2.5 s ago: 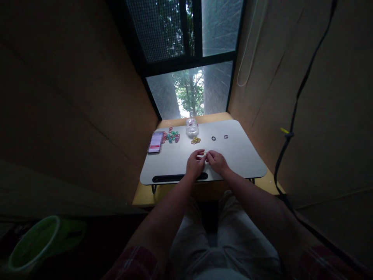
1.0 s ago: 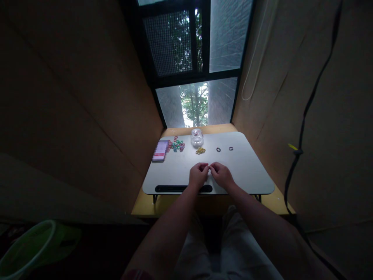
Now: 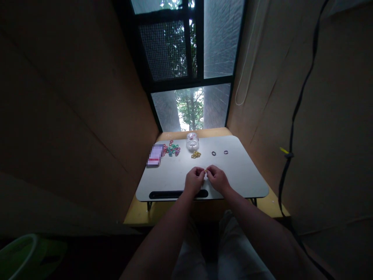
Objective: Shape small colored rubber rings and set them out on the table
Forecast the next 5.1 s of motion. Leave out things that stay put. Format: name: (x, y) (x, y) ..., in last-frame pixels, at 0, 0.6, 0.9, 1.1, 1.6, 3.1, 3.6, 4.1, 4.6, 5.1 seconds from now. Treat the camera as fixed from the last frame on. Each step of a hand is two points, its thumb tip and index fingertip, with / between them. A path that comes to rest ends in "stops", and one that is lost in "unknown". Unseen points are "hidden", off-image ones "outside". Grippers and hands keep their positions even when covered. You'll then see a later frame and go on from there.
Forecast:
yellow rubber ring: (205, 170) (206, 171) (206, 169) (206, 171) (206, 170) (192, 158) stops
left hand: (205, 171)/(204, 171) (205, 172)/(204, 172) (205, 172)/(204, 171) (204, 171)/(203, 170) (205, 172)/(205, 172) (191, 159)/(191, 158) (193, 154)/(194, 153) (193, 158)/(192, 157) (180, 163)/(176, 158) (181, 160)/(174, 154)

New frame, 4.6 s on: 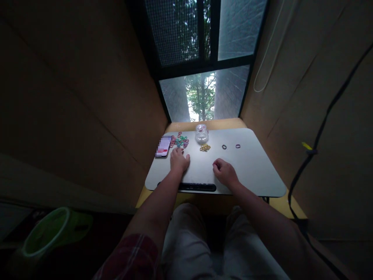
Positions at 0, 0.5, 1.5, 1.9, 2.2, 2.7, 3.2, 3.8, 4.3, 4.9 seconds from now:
purple rubber ring: hidden hidden (204, 168) (213, 165) stops
left hand: (188, 155)/(184, 150) (189, 152)/(182, 146) (203, 166)/(203, 164) (213, 167)/(212, 162) (212, 168)/(212, 163) stops

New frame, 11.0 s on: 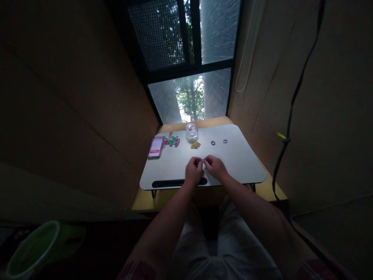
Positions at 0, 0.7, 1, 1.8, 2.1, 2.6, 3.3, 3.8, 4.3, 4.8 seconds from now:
left hand: (201, 162)/(201, 160) (202, 162)/(203, 159) (202, 162)/(203, 161) (202, 162)/(203, 162) (202, 161)/(201, 157) (201, 161)/(202, 161) (198, 160)/(199, 161) (201, 160)/(201, 162) (194, 157)/(194, 160) (202, 160)/(201, 160)

